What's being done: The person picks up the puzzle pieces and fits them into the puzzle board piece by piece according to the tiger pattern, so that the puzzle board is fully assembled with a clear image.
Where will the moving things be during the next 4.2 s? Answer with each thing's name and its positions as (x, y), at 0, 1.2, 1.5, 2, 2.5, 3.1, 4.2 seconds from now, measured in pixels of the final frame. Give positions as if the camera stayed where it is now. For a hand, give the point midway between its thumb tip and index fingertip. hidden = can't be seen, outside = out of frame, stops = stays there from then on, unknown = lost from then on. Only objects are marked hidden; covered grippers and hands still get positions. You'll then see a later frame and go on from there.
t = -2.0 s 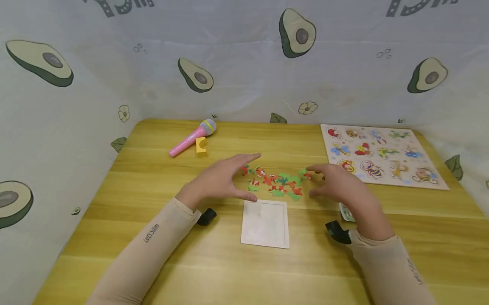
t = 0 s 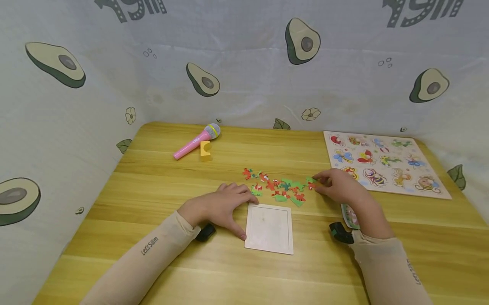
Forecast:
green corner puzzle piece with orange ear: (310, 182) (310, 182) (299, 185) (273, 204) (260, 215) stops
right hand: (324, 186) (322, 185) (309, 189) (285, 206) (272, 218) stops

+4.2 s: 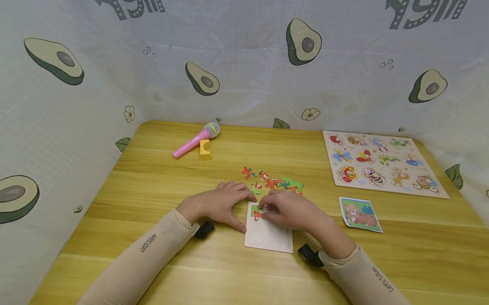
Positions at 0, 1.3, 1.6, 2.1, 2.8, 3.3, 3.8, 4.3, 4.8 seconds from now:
tiger face puzzle piece: (262, 175) (262, 175) (262, 175) (262, 175) (262, 175) (262, 174) (262, 175) (261, 176) (278, 179)
right hand: (270, 216) (283, 213) (284, 212) (287, 200) (283, 186) (272, 177) (272, 179) (271, 179) (289, 184)

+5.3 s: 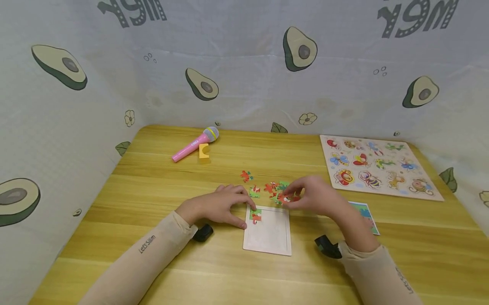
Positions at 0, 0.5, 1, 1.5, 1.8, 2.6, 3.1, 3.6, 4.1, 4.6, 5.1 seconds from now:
tiger face puzzle piece: (282, 199) (266, 222) (258, 225) stops
right hand: (293, 204) (278, 226) (268, 230) (266, 230) (266, 231) (267, 227) stops

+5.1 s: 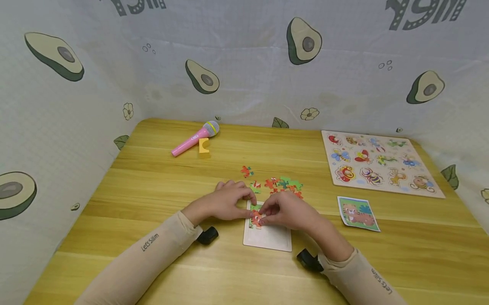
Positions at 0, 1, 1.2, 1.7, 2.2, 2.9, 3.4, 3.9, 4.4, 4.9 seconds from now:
left hand: (263, 212) (263, 213) (263, 213) (263, 210) (263, 211) (262, 214) (260, 192) stops
right hand: (269, 221) (268, 221) (269, 221) (268, 222) (269, 221) (297, 201) (302, 199) (300, 203) (286, 220) (272, 230)

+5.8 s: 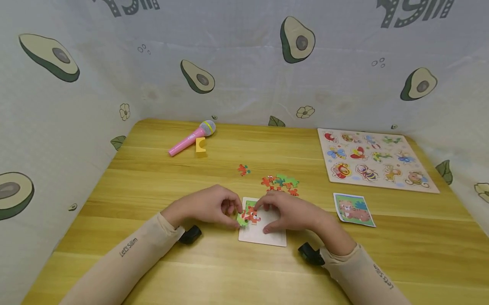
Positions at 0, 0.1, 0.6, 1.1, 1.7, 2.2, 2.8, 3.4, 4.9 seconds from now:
green corner puzzle piece with tiger paws: (243, 219) (244, 223) (249, 230) stops
left hand: (248, 223) (249, 227) (253, 233) (258, 228) stops

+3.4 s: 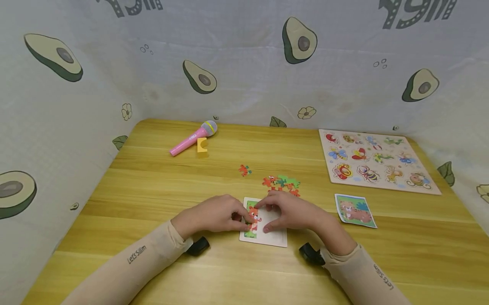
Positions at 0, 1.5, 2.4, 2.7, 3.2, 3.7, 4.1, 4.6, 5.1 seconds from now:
left hand: (260, 229) (259, 227) (259, 217) stops
right hand: (268, 222) (267, 220) (273, 222) (275, 222) (276, 213) (284, 187) (280, 187) (282, 186) (283, 184)

